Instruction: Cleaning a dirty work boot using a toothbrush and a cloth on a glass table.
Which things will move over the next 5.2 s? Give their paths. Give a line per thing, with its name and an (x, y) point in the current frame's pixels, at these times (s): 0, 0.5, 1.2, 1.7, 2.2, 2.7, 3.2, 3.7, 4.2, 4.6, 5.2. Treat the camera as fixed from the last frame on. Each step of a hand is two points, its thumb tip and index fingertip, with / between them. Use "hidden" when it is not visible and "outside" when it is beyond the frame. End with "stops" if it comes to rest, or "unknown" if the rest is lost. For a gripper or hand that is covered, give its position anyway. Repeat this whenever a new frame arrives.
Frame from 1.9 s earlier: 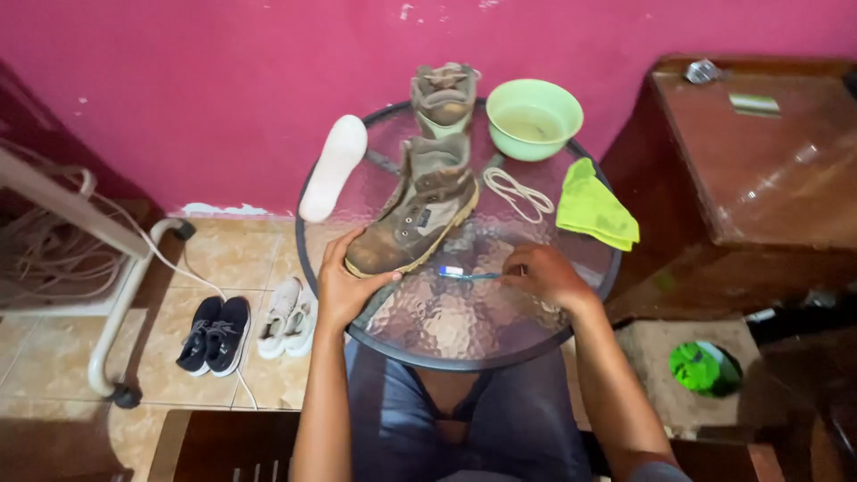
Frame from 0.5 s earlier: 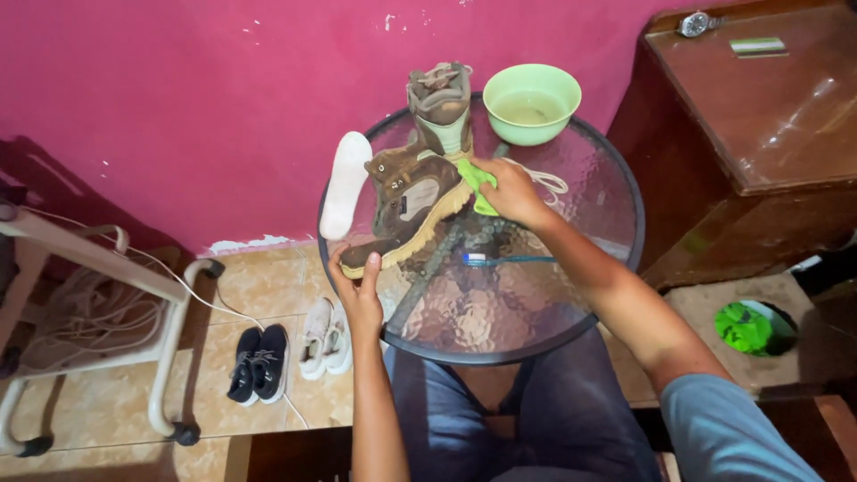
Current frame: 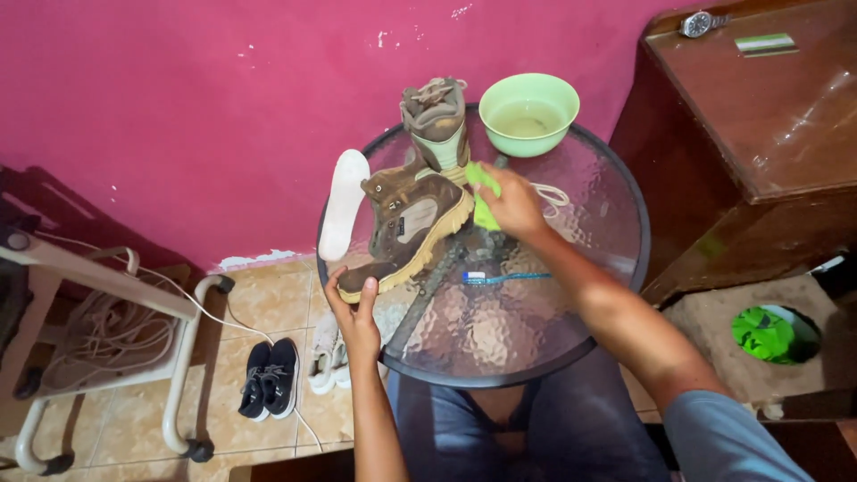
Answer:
neon yellow-green cloth: (482, 194) (485, 205) (456, 224) (473, 215) (469, 213) (475, 216) (473, 210) (473, 208) (439, 251) (423, 259) (392, 314)
left hand: (373, 278)/(345, 267) (371, 278)/(344, 267) (370, 275)/(343, 265) (369, 274)/(343, 265) (368, 273)/(343, 266) (362, 268)/(341, 263) (362, 266)/(342, 263) (374, 272)/(348, 265) (372, 271)/(346, 266) (369, 268)/(343, 263) (390, 290)/(355, 263)
right hand: (478, 185)/(478, 162) (479, 192)/(483, 181) (456, 231)/(451, 211) (472, 210)/(476, 190) (471, 204)/(468, 188) (478, 214)/(467, 188) (476, 211)/(463, 190) (474, 201)/(469, 179) (438, 255)/(429, 232) (430, 262)/(417, 242) (406, 316)/(384, 290)

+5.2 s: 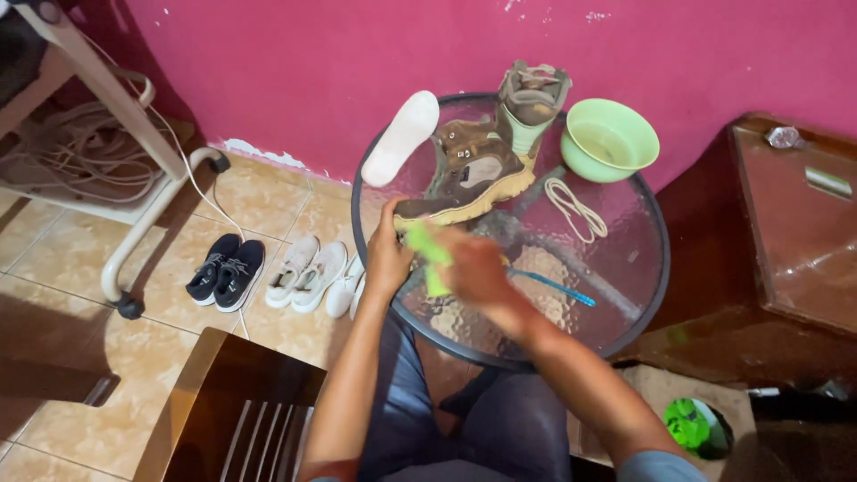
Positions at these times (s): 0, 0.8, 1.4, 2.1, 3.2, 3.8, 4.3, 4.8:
brown unlaced work boot: (469, 175) (467, 186) (483, 194) (489, 199) (486, 203) (469, 206) stops
blue toothbrush: (554, 285) (554, 285) (554, 285) (554, 285) (550, 306) (600, 241) (559, 255) (557, 256)
neon yellow-green cloth: (430, 254) (481, 212) (472, 227) (497, 222) (647, 236) stops
left hand: (424, 234)/(404, 194) (433, 247)/(417, 201) (447, 258)/(429, 217) (454, 272)/(435, 219) (451, 262)/(412, 193) (407, 219)/(376, 192) (410, 223)/(382, 194) (420, 238)/(381, 193)
right hand: (430, 265)/(423, 231) (486, 198)/(502, 169) (474, 222)/(473, 199) (494, 235)/(487, 214) (537, 314)/(539, 305) (572, 269)/(573, 245) (542, 283)/(541, 265) (538, 286)/(536, 273)

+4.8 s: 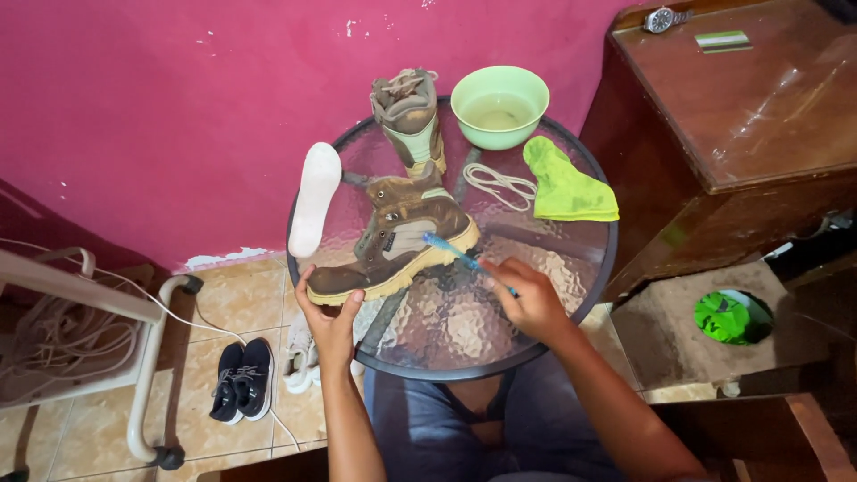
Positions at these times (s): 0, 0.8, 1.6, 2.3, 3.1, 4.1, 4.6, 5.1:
blue toothbrush: (470, 262) (491, 239) (490, 245) (493, 232) (462, 223) stops
right hand: (490, 283)/(482, 272) (504, 262)/(501, 249) (502, 268)/(499, 256) (507, 258)/(500, 242) (479, 248)/(469, 233) (470, 256)/(461, 240) (475, 251)/(466, 232) (474, 250)/(465, 232)

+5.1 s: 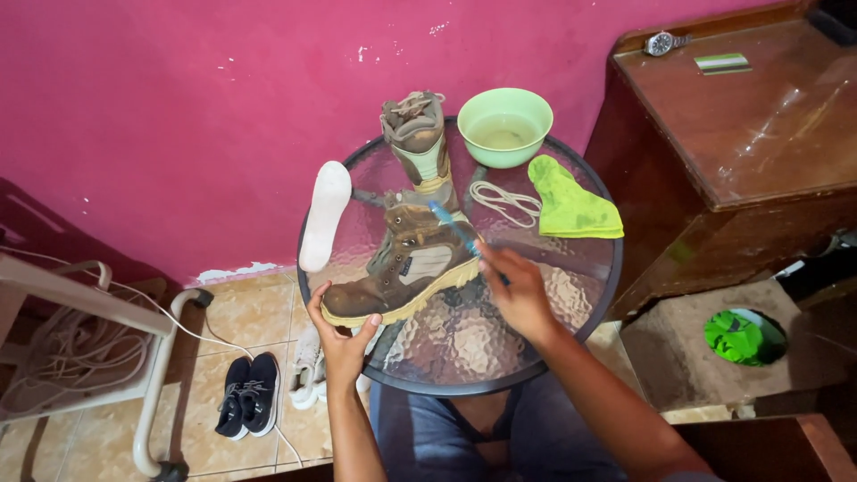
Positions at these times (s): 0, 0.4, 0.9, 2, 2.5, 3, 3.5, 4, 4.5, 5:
brown unlaced work boot: (407, 262) (408, 262) (408, 257) (377, 269) (425, 270) (424, 262) (411, 253) (395, 255) stops
blue toothbrush: (466, 238) (458, 248) (526, 184) (541, 144) (544, 139) (545, 169) (545, 201) (513, 231) (503, 241) (512, 234)
left hand: (375, 317)/(320, 285) (376, 315)/(322, 285) (373, 310)/(321, 283) (443, 320)/(404, 313) (516, 345)/(461, 301) (401, 280)/(370, 223) (411, 299)/(371, 261) (357, 269)/(343, 260) (351, 267)/(344, 256) (348, 265)/(342, 257)
right hand: (481, 265)/(472, 247) (475, 270)/(468, 255) (541, 206)/(535, 196) (540, 157)/(552, 146) (556, 147)/(555, 137) (567, 188)/(563, 175) (559, 221)/(560, 210) (531, 254)/(523, 235) (521, 264)/(514, 251) (525, 257)/(521, 243)

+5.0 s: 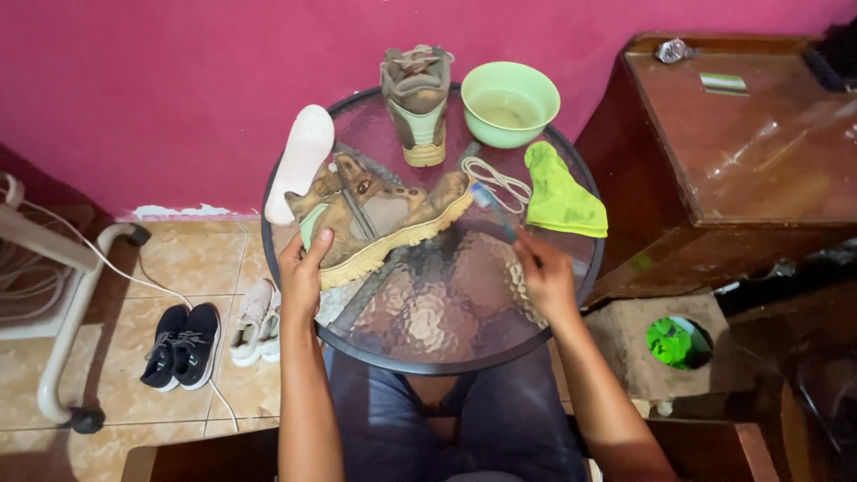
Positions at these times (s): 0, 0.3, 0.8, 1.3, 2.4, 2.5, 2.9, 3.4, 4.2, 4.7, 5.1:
blue toothbrush: (505, 221) (507, 219) (509, 222) (494, 238) (476, 251) (490, 231) (462, 255) (446, 263) (458, 247) (460, 250) (479, 229)
right hand: (514, 247)/(511, 232) (515, 240)/(514, 225) (516, 245)/(513, 231) (503, 257)/(499, 241) (496, 269)/(489, 268) (510, 262)/(504, 258) (486, 283)/(474, 262) (470, 283)/(467, 276) (477, 272)/(475, 254) (480, 274)/(474, 264) (490, 255)/(489, 244)

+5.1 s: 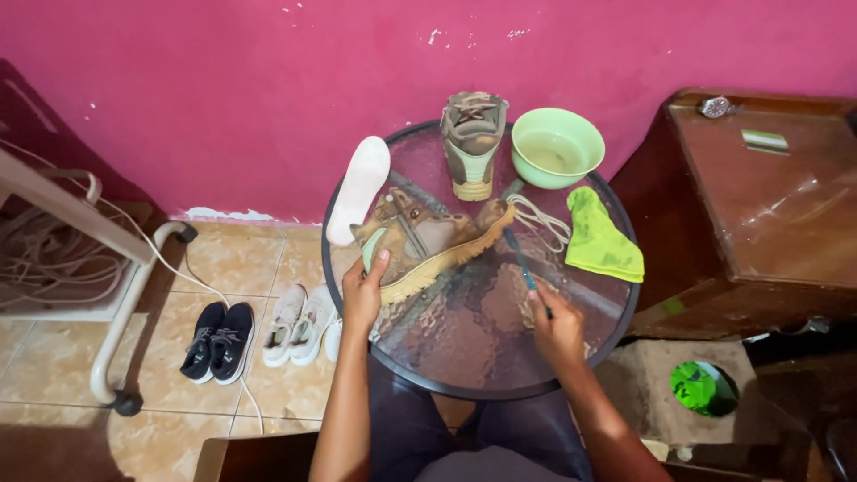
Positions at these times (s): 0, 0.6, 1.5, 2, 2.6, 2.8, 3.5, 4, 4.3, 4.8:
blue toothbrush: (524, 268) (501, 276) (521, 260) (539, 235) (486, 278) (468, 290) (458, 283) (457, 291) (457, 296) (466, 271)
right hand: (532, 293)/(531, 282) (516, 292)/(512, 283) (533, 280)/(533, 273) (548, 252)/(550, 244) (500, 299)/(502, 291) (481, 307)/(479, 294) (476, 307)/(473, 299) (479, 312)/(482, 306) (477, 311)/(476, 306) (479, 276)/(481, 276)

